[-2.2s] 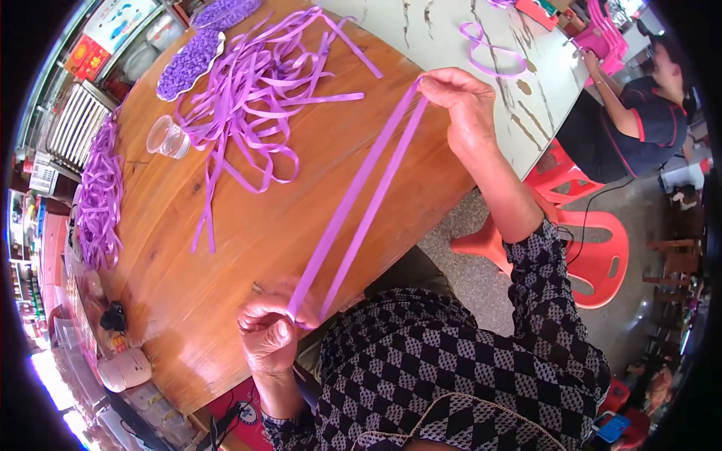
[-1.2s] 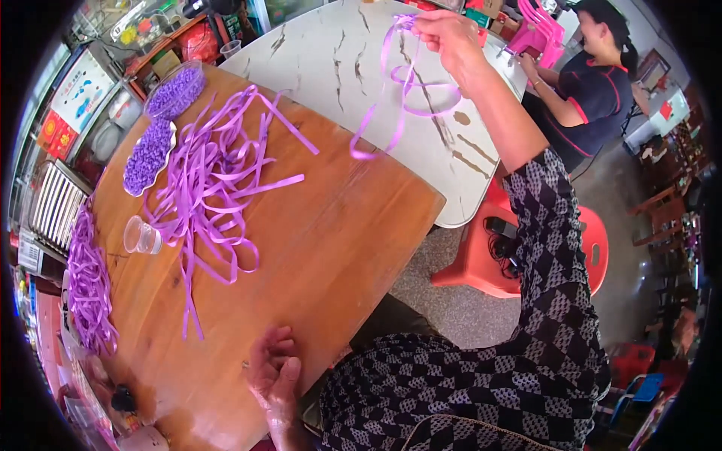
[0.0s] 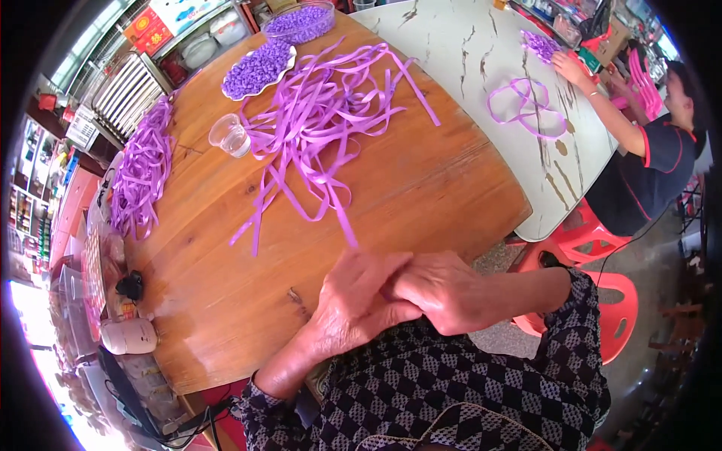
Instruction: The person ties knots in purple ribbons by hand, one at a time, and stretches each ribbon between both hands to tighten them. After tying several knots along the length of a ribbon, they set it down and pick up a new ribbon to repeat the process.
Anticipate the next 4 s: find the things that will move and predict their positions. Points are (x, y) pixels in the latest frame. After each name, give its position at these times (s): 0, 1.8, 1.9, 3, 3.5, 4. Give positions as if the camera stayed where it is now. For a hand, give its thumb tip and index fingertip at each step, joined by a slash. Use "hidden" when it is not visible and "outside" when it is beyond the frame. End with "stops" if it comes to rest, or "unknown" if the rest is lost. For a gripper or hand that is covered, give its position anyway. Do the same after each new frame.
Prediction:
purple ribbon: (345, 225) (335, 249) (336, 249) (340, 254) stops
left hand: (408, 300)/(401, 252) (364, 310)/(362, 295) (363, 310)/(361, 296) (346, 302)/(340, 297) (350, 299)/(354, 296) (358, 301)/(358, 290)
right hand: (401, 303)/(399, 295) (360, 284)/(366, 275) (359, 284)/(365, 274) (359, 304)/(357, 284) (368, 298)/(369, 289) (375, 291)/(378, 292)

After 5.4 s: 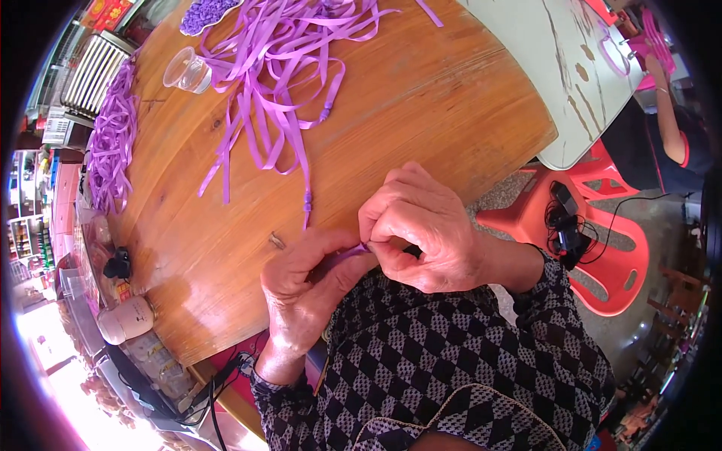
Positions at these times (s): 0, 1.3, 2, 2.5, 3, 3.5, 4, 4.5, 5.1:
left hand: (365, 261)/(356, 243) (358, 252)/(358, 243) (352, 233)/(356, 239) (357, 229)/(358, 227) (361, 227)/(359, 224) (361, 236)/(361, 237) (369, 240)/(370, 232) (370, 239)/(368, 238) (379, 233)/(376, 230)
right hand: (387, 234)/(388, 239) (379, 250)/(380, 234) (377, 235)/(374, 217) (378, 222)/(382, 219) (382, 228)/(382, 212) (377, 242)/(378, 226) (380, 240)/(378, 226) (396, 225)/(393, 224) (397, 229)/(401, 227)

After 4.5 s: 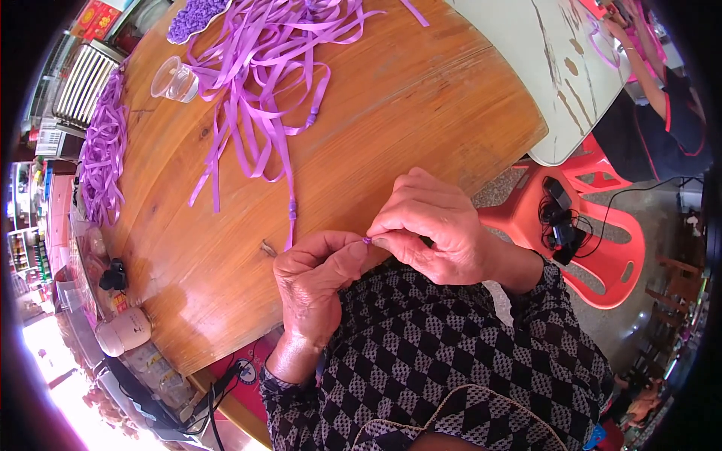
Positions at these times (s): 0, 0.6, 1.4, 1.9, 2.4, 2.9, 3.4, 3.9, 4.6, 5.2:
purple ribbon: (292, 207) (293, 208) (291, 209) (291, 209) (287, 207) (265, 256) (250, 231) (230, 269) (248, 313) (251, 314)
left hand: (358, 245)/(357, 244) (367, 239)/(365, 236) (336, 259)/(337, 260) (357, 269)/(355, 267) (293, 274)/(294, 276) (133, 345)/(141, 345) (120, 310)/(121, 303) (339, 254)/(326, 221) (358, 275)/(342, 221) (331, 243)/(321, 233)
right hand: (384, 231)/(381, 230) (386, 234)/(389, 232) (409, 238)/(409, 220) (374, 278)/(378, 267) (355, 199)/(340, 189) (305, 224)/(295, 217) (367, 164)/(366, 151) (357, 231)/(359, 218) (366, 241)/(355, 226) (341, 242)/(330, 232)

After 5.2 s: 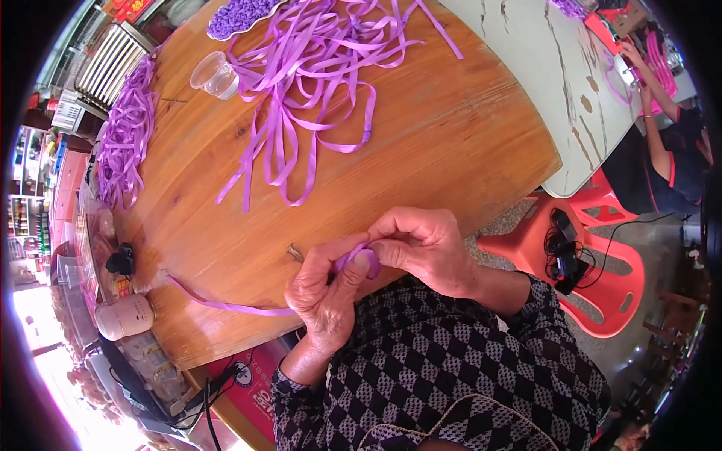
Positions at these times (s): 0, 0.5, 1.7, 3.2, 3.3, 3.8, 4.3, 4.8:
purple ribbon: (276, 312) (278, 313) (310, 240) (288, 261) (289, 261) (292, 262) (288, 244) (288, 257)
left hand: (364, 251)/(353, 241) (364, 255)/(372, 258) (342, 255)/(327, 222) (392, 251)/(365, 198) (393, 253)/(365, 198) (392, 259)/(374, 207) (401, 259)/(389, 228) (390, 250)/(392, 248)
right hand: (373, 251)/(363, 241) (389, 252)/(392, 245) (395, 250)/(404, 251) (413, 238)/(422, 229) (412, 242)/(417, 224) (402, 256)/(404, 242) (402, 257)/(406, 248) (410, 258)/(403, 229)

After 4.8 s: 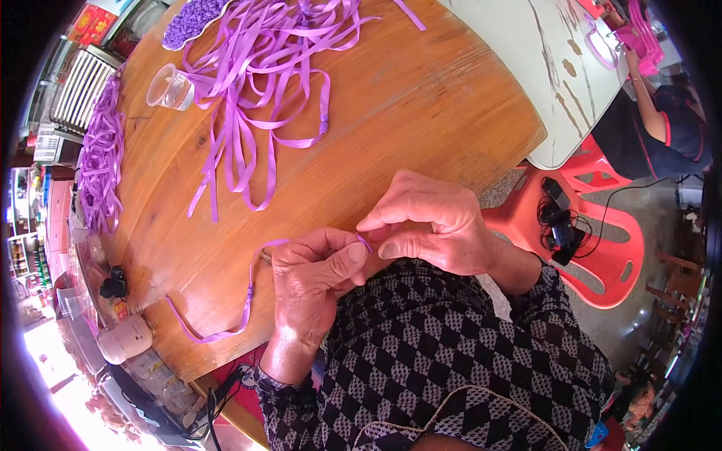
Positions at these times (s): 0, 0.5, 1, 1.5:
right hand: (381, 255)/(368, 226) (374, 248)/(379, 235) (377, 244)/(379, 230) (379, 245)/(385, 232)

